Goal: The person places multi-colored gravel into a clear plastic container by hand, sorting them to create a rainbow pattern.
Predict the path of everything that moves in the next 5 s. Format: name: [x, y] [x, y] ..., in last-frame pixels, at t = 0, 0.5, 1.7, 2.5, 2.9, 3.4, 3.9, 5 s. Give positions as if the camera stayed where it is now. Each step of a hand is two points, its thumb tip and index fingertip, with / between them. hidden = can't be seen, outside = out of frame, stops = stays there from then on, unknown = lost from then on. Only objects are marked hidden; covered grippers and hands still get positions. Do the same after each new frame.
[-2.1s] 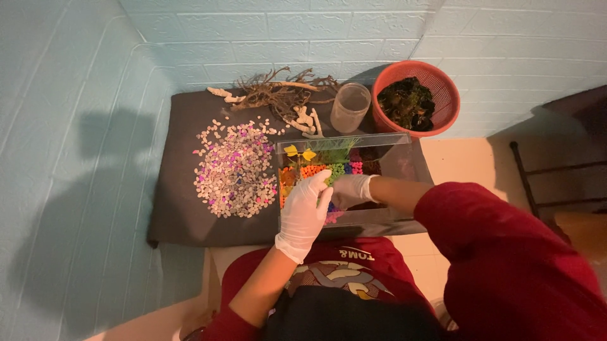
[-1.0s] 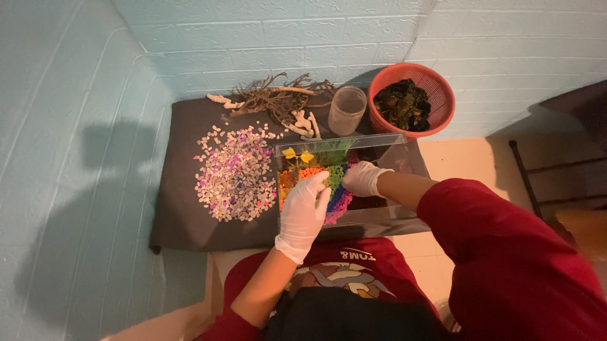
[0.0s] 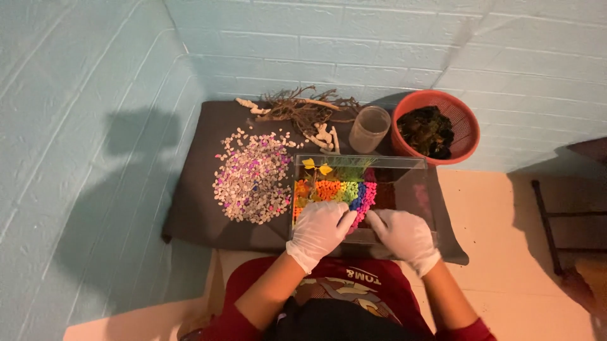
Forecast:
left hand: [356, 213]/[342, 220] [260, 180]/[264, 174] [269, 203]/[267, 204] [338, 204]/[336, 205] [335, 202]/[330, 208] [336, 202]/[331, 208] [336, 201]/[331, 208] [323, 206]/[326, 207]
right hand: [366, 216]/[366, 213] [364, 214]/[367, 211] [365, 208]/[367, 207] [351, 203]/[347, 196] [373, 198]/[371, 198] [371, 211]/[367, 209] [369, 211]/[366, 209] [366, 202]/[368, 204]

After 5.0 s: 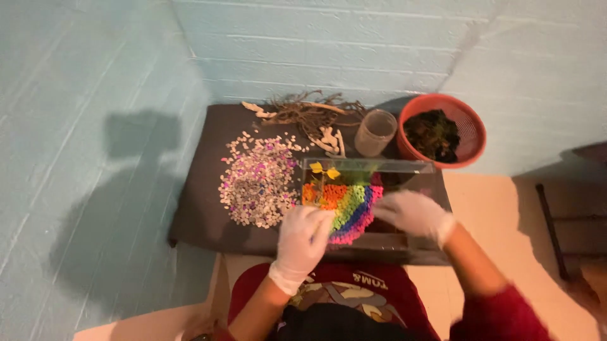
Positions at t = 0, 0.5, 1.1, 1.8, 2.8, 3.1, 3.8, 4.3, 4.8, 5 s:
left hand: [327, 216]/[329, 217] [274, 193]/[260, 173] [288, 186]/[285, 167] [277, 168]/[268, 164] [266, 162]/[264, 166] [284, 180]/[286, 182] [282, 182]/[283, 187] [279, 183]/[274, 182] [324, 226]/[331, 227] [351, 229]/[353, 226]
right hand: [369, 211]/[372, 212] [375, 215]/[377, 215] [378, 215]/[378, 214] [378, 212]/[379, 210] [379, 213]/[379, 211] [379, 213]/[378, 211] [379, 212]/[379, 210] [385, 206]/[386, 203] [373, 220]/[371, 218] [367, 227]/[361, 220]

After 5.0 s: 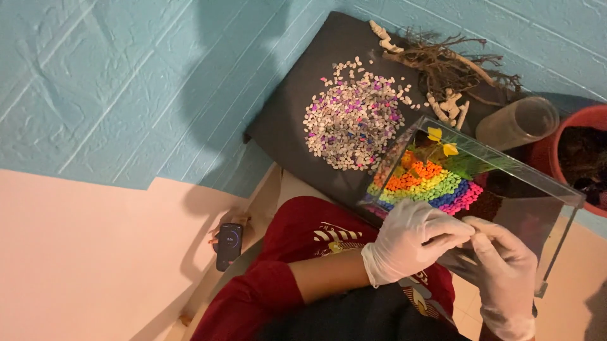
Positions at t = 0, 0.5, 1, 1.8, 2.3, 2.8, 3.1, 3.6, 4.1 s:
left hand: [465, 231]/[469, 230] [464, 245]/[468, 229] [456, 228]/[450, 224] [456, 220]/[459, 217] [458, 217]/[465, 211] [459, 218]/[466, 209] [457, 217]/[462, 210] [458, 214]/[461, 214] [462, 214]/[459, 214]
right hand: [473, 235]/[468, 222] [486, 241]/[476, 230] [504, 224]/[497, 221] [476, 206]/[478, 212] [481, 213]/[485, 217] [466, 220]/[463, 209] [464, 215]/[462, 207] [481, 207]/[480, 205] [469, 219]/[477, 212]

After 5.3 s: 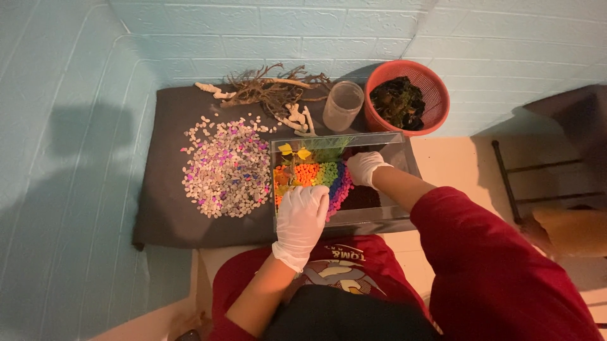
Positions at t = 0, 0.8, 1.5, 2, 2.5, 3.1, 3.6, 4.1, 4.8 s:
left hand: [326, 191]/[323, 195] [325, 191]/[323, 196] [298, 189]/[306, 184] [264, 186]/[274, 164] [276, 141]/[279, 131] [272, 155]/[270, 159] [260, 165]/[251, 143] [269, 167]/[268, 148] [270, 151]/[270, 151]
right hand: [357, 180]/[360, 176] [354, 177]/[358, 173] [354, 198]/[354, 197] [356, 199]/[355, 197] [358, 192]/[357, 192] [362, 189]/[365, 190] [359, 189]/[362, 190] stops

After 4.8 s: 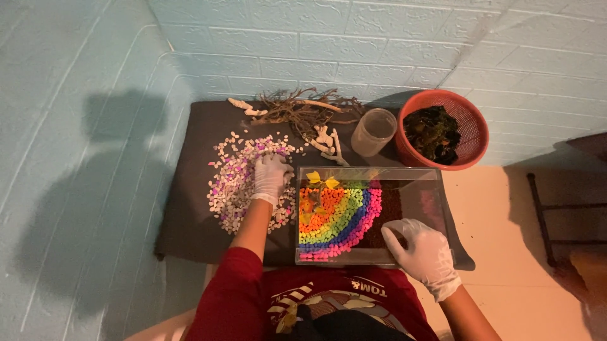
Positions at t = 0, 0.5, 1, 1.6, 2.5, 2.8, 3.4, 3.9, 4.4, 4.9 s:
small pink pebble: hidden [274, 170] [353, 195] hidden hidden hidden hidden hidden hidden hidden
left hand: [291, 174]/[291, 174] [277, 174]/[277, 175] [349, 198]/[351, 192] [336, 201]/[342, 195] [332, 199]/[339, 196] [335, 201]/[342, 197] [253, 160]/[255, 158] [257, 163]/[256, 163] [257, 162]/[258, 164] [319, 176]/[321, 174]
right hand: [385, 231]/[383, 229] [388, 218]/[387, 218] [355, 200]/[351, 199] [369, 192]/[372, 193] [366, 200]/[371, 197] [371, 200]/[374, 200] [381, 200]/[382, 196] [380, 193]/[381, 192] [383, 195]/[382, 193] [334, 188]/[332, 173]

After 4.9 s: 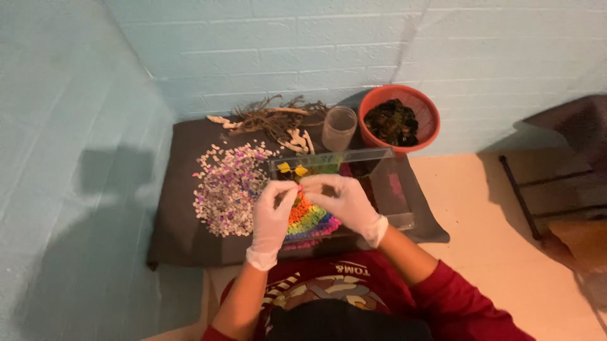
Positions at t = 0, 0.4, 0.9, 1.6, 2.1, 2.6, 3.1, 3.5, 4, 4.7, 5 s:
small pink pebble: [300, 188] [314, 189] hidden hidden hidden hidden hidden hidden hidden hidden hidden
small pink pebble: hidden hidden hidden hidden hidden hidden hidden [284, 213] [320, 213] hidden hidden
left hand: [292, 187]/[295, 186] [309, 194]/[311, 191] [305, 195]/[312, 191] [305, 196]/[312, 191] [273, 198]/[285, 194] [268, 216]/[266, 216] [266, 213]/[261, 212] [281, 213]/[280, 206] [312, 217]/[302, 218] [302, 212]/[295, 216] [302, 213]/[294, 217]
right hand: [305, 197]/[303, 183] [310, 197]/[311, 188] [352, 205]/[350, 202] [350, 204]/[351, 203] [346, 197]/[349, 198] [346, 209]/[351, 205] [347, 206]/[350, 204] [309, 212]/[307, 204] [319, 215]/[317, 210] [341, 230]/[340, 229] [343, 231]/[342, 226]

